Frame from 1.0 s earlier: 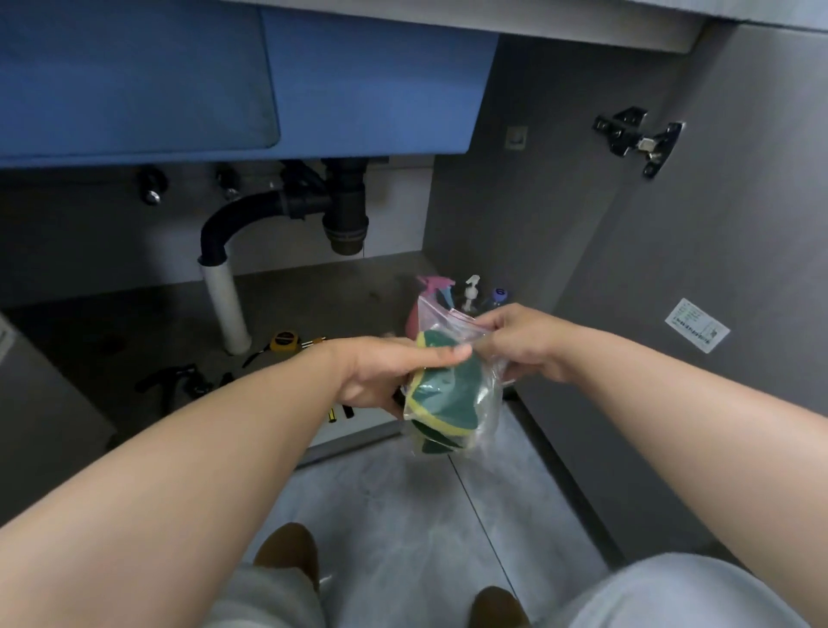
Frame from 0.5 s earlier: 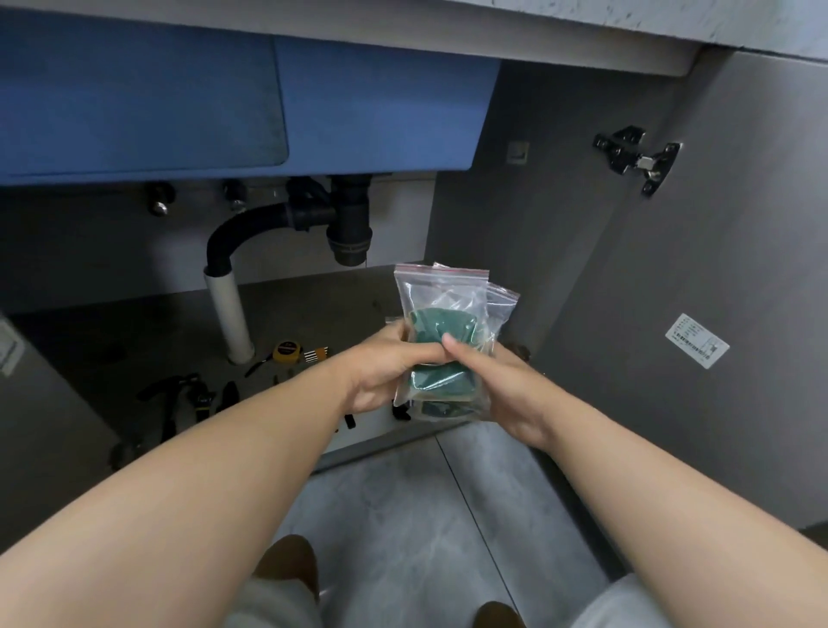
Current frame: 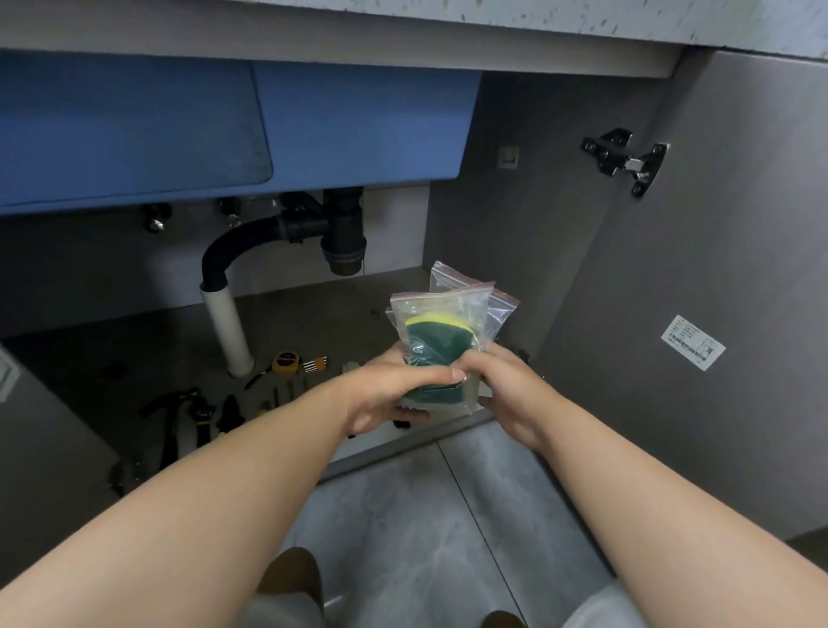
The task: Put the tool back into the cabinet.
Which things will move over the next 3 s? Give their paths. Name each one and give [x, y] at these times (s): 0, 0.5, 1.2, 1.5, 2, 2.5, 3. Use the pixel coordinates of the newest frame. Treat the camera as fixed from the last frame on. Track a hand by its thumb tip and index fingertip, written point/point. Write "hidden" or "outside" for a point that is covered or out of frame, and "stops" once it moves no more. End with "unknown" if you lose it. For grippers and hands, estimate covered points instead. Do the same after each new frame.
bunch of green and yellow sponges in clear zip bags: [444, 342] [440, 336] [442, 334] [442, 361] [446, 366] [448, 357] [451, 358]
left hand: [467, 381]/[453, 353] [466, 383]/[422, 330] [462, 341]/[464, 341] [458, 353]/[462, 370] [447, 373]/[438, 355] [445, 366]/[444, 359] [437, 385]/[435, 377]
right hand: [452, 371]/[442, 351] [432, 348]/[451, 291] [444, 338]/[448, 343] [452, 366]/[453, 371] [459, 372]/[462, 379] [463, 353]/[470, 368] [468, 380]/[478, 377]

